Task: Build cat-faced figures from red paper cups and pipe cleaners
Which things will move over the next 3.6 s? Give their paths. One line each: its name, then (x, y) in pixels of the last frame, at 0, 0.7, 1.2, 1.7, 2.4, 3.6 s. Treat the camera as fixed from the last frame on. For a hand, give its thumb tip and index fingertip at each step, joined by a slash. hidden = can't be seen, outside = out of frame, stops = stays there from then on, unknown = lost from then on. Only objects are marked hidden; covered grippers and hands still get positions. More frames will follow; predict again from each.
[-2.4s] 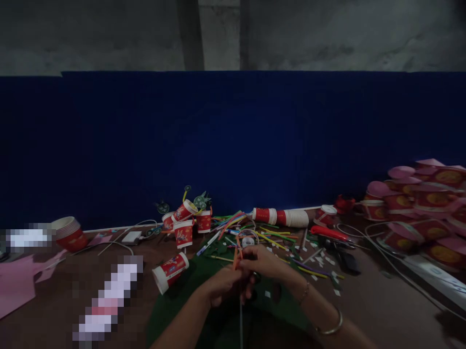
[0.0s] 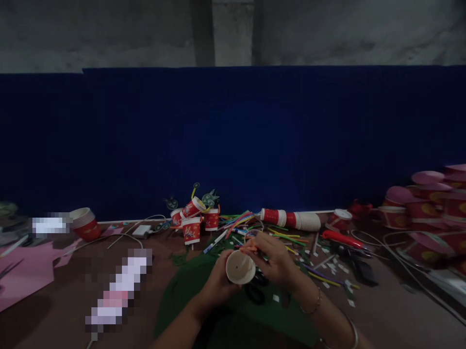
thin white stick with orange straw piece: (249, 249) (248, 256) (251, 249) (250, 253) (250, 246) (260, 248)
right hand: (249, 252)/(244, 251) (249, 258)/(242, 257) (251, 252)/(248, 252) (242, 254)/(244, 261) (250, 239)/(245, 233) (258, 230)/(258, 238)

